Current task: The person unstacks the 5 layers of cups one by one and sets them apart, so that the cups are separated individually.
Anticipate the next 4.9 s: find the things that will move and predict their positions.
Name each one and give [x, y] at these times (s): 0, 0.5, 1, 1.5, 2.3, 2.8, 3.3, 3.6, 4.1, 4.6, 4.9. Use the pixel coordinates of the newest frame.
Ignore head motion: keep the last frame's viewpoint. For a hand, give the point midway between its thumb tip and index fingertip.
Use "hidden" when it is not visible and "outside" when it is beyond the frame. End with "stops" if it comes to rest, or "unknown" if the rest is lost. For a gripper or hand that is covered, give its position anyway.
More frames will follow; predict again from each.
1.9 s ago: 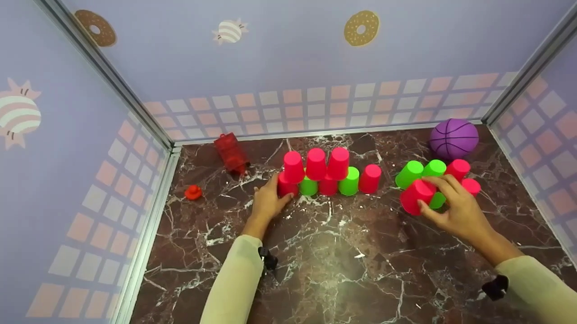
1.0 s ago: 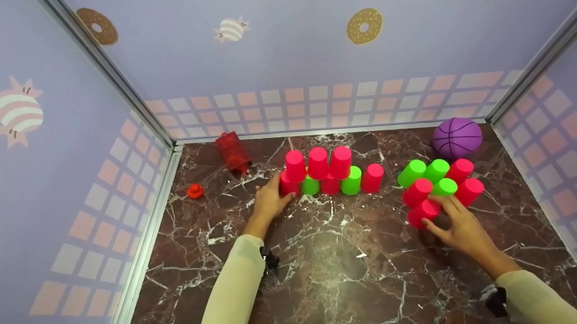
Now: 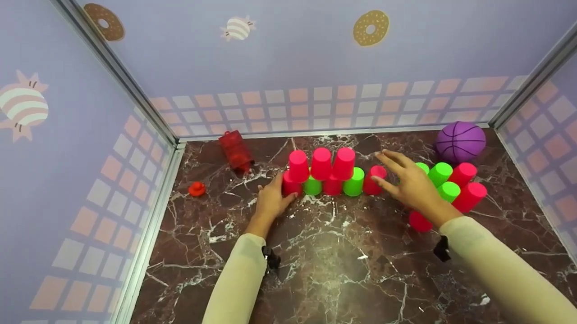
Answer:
pink plastic cup: [343, 163] [343, 163] [343, 164] [357, 160] [408, 174] [444, 191] [463, 202] [457, 212] [453, 217] stops
right hand: [372, 163] [344, 158] [339, 156] [354, 153] [405, 166] [441, 181] [457, 194] [452, 205] [449, 212] [446, 198] [415, 177]

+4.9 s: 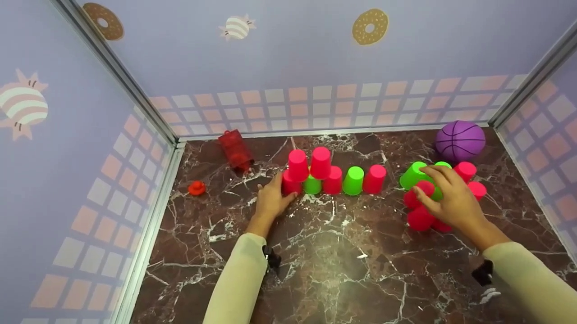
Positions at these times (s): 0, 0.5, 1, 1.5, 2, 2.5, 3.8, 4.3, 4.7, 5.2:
pink plastic cup: [320, 163] [320, 163] [320, 163] [320, 163] [335, 165] [383, 168] [487, 202] [479, 215] [476, 219] [471, 220]
right hand: [414, 176] [349, 162] [318, 158] [315, 158] [331, 160] [379, 164] [485, 194] [480, 209] [477, 214] [477, 209]

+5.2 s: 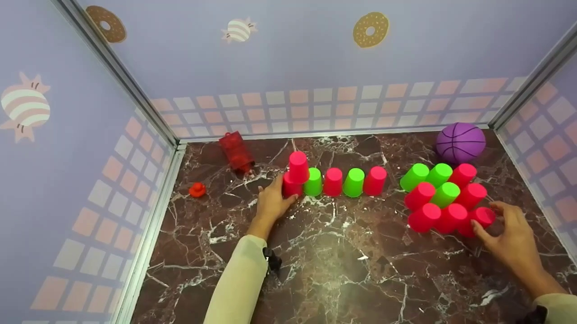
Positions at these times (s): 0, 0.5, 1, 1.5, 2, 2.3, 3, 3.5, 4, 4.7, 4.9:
pink plastic cup: [298, 167] [298, 167] [298, 167] [298, 167] [298, 166] [298, 166] [355, 176] [394, 201] [412, 232] [434, 247] [434, 246]
right hand: [478, 210] [440, 178] [361, 160] [307, 161] [293, 162] [295, 163] [353, 173] [394, 196] [409, 228] [434, 245] [432, 242]

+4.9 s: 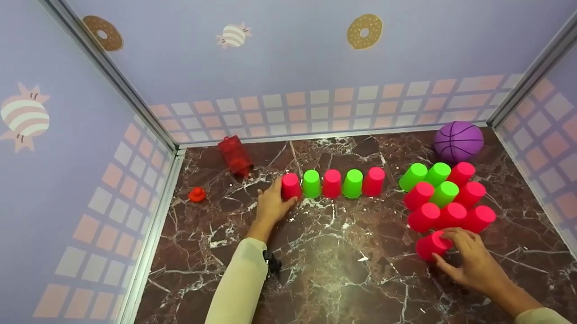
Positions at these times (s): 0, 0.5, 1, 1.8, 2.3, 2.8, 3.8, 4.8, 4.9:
pink plastic cup: [373, 182] [373, 182] [373, 182] [373, 182] [371, 183] [378, 177] [385, 174] stops
green plastic cup: [352, 184] [352, 184] [352, 184] [352, 184] [352, 184] [352, 184] [352, 184] [366, 187] [374, 189]
right hand: [432, 242] [432, 235] [413, 198] [369, 175] [366, 173] [377, 169] [370, 163] [366, 180] [375, 183]

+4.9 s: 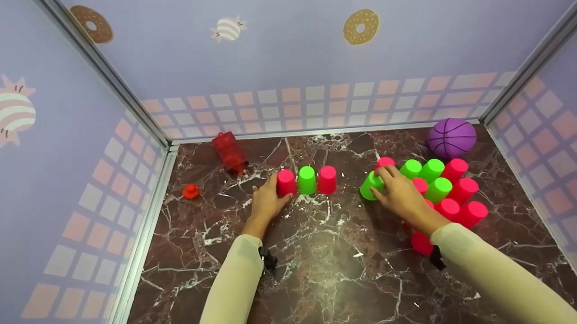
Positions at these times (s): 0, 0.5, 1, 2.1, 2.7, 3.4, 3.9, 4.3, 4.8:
green plastic cup: [371, 185] [386, 191] stops
pink plastic cup: [326, 179] [326, 179] [326, 179] [326, 179] [325, 179] [332, 185] [367, 207] [385, 214] [388, 214]
right hand: [370, 179] [387, 185] [383, 182] [324, 175] [322, 175] [329, 180] [365, 203] [380, 209] [385, 209]

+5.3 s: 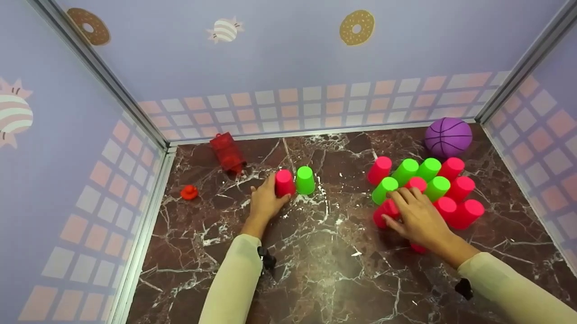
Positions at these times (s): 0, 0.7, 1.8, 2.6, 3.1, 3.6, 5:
green plastic cup: [305, 180] [305, 180] [303, 181] [303, 180] [307, 180] [346, 169] [348, 170]
pink plastic cup: [284, 183] [284, 183] [284, 183] [284, 184] [284, 183] [284, 184] [299, 182]
left hand: [280, 180] [281, 180] [280, 180] [286, 177] [286, 177] [286, 177] [302, 178]
right hand: [382, 202] [315, 171] [299, 176] [300, 176] [304, 173] [342, 162] [345, 159]

